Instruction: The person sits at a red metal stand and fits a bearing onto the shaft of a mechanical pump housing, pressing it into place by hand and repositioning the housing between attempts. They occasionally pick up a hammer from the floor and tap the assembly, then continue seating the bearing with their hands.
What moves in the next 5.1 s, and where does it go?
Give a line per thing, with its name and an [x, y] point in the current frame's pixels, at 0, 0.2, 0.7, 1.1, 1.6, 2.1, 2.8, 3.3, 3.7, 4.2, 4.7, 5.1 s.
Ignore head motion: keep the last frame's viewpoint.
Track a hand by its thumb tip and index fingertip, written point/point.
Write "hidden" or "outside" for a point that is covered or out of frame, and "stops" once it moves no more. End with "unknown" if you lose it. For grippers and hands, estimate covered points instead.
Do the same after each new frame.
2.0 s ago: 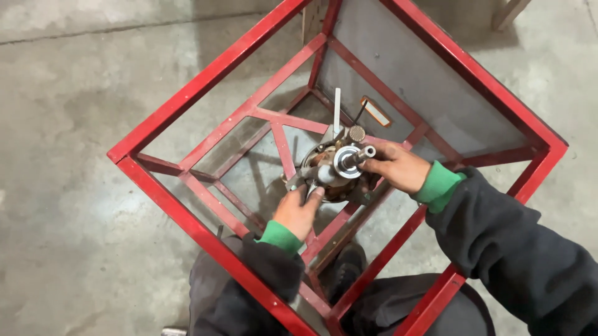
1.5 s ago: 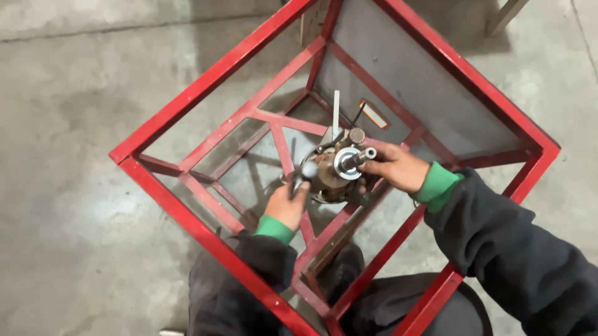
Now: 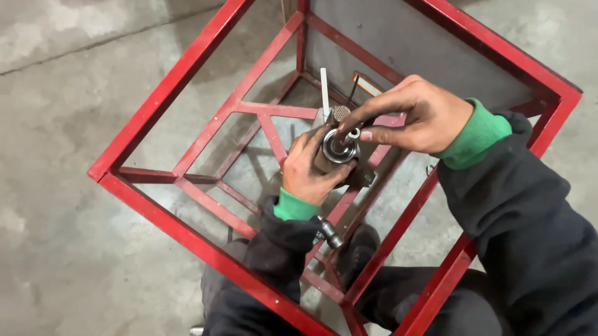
left hand: [350, 167]/[327, 126] [350, 167]/[328, 126] [351, 167]/[329, 124] [351, 165]/[328, 124] [350, 167]/[329, 125] [352, 165]/[330, 125] [352, 168]/[330, 126] [351, 166]/[327, 124] [350, 167]/[329, 125] [329, 182]/[312, 144] [331, 186]/[313, 142] [330, 187]/[313, 143]
right hand: [362, 139]/[343, 127] [360, 143]/[346, 122] [352, 148]/[340, 116] [359, 145]/[339, 124] [355, 150]/[342, 120] [362, 140]/[337, 121] [354, 152]/[345, 126] [364, 109]/[355, 103] [355, 147]/[342, 127] [357, 139]/[337, 126] [351, 149]/[343, 120] [345, 157]/[344, 129]

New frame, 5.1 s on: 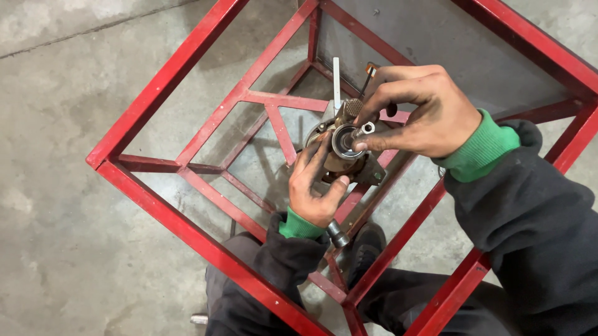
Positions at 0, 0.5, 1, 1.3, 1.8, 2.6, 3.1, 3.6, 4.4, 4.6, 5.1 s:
small steel hammer: [335, 235] [335, 235] [335, 235] [335, 235] [335, 235] [335, 235] [319, 252] [297, 215] [299, 185] [302, 190] [311, 188]
steel shaft with ball bearing: [350, 141] [351, 141] [354, 141] [350, 141] [350, 141] [351, 143] [351, 151] [351, 148] [355, 144] [357, 146] [358, 151]
left hand: [343, 181]/[327, 135] [344, 181]/[328, 135] [345, 182]/[328, 137] [347, 184]/[327, 139] [346, 184]/[327, 137] [347, 186]/[328, 138] [337, 247]/[312, 223] [318, 212]/[303, 201] [317, 183]/[294, 168] [318, 188]/[301, 170] [326, 187]/[302, 174]
right hand: [362, 151]/[363, 121] [371, 148]/[363, 122] [376, 147]/[358, 122] [364, 147]/[359, 124] [377, 134]/[355, 117] [370, 148]/[360, 123] [370, 126]/[366, 136] [365, 141]/[361, 146] [372, 142]/[364, 135] [368, 144]/[364, 150] [370, 145]/[354, 144]

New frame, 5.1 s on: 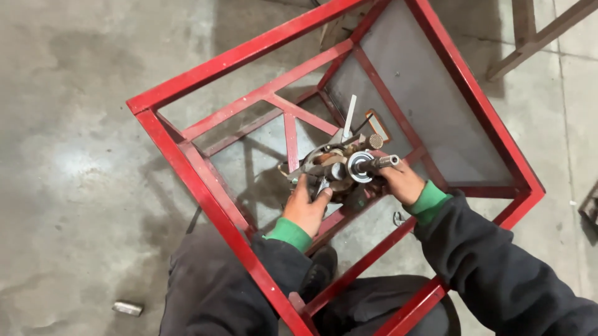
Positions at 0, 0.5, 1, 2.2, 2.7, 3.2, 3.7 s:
small steel hammer: [326, 184] [322, 184] [323, 183] [320, 189] [303, 195] [314, 246] [355, 243]
steel shaft with ball bearing: [363, 167] [362, 167] [360, 167] [362, 175] [363, 167] [366, 162] [373, 155]
left hand: [328, 190]/[303, 174] [327, 190]/[302, 174] [325, 191]/[301, 174] [325, 195]/[298, 178] [311, 203]/[287, 185] [309, 252]/[304, 230] [374, 175]/[365, 134]
right hand: [376, 165]/[360, 160] [376, 166]/[362, 166] [372, 169]/[363, 177] [374, 173]/[363, 180] [375, 169]/[364, 170] [389, 159]/[380, 161] [410, 153]/[390, 134]

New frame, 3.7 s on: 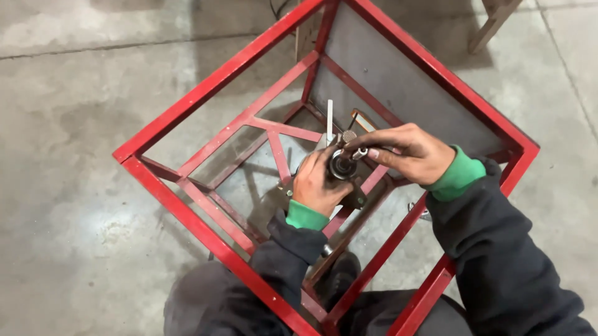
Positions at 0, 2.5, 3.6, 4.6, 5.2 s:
steel shaft with ball bearing: [344, 164] [318, 148] [318, 148] [377, 154] [468, 193]
left hand: [352, 182]/[334, 145] [261, 217]/[311, 203] [371, 171]/[417, 149] [368, 145]/[344, 144] [59, 122]/[79, 133]
right hand: [372, 157]/[349, 143] [413, 105]/[401, 96] [495, 132]/[488, 134] [522, 122]/[510, 124] [515, 125]/[505, 131]

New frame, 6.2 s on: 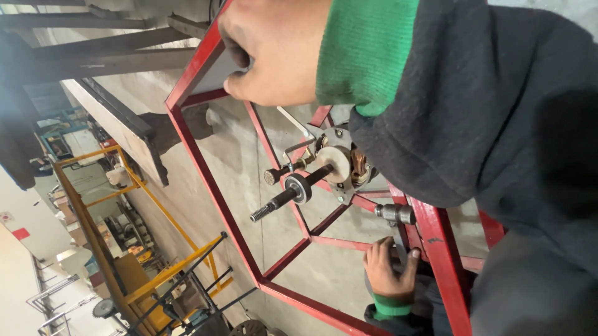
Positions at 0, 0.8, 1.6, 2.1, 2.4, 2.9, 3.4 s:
small steel hammer: [399, 231] [408, 243] [349, 223] [344, 208] [344, 207] [348, 210] [356, 213]
steel shaft with ball bearing: [296, 189] [296, 189] [357, 174] [339, 169] stops
left hand: [415, 251]/[392, 238] [424, 259]/[403, 245] [386, 229]/[390, 219] [374, 210]/[381, 200] [370, 209]/[376, 196] [376, 210]/[381, 199] [384, 214]/[387, 205]
right hand: [238, 83]/[259, 68] [264, 87]/[282, 68] [356, 159]/[367, 163] [337, 158]/[344, 158] [342, 154]/[355, 156] stops

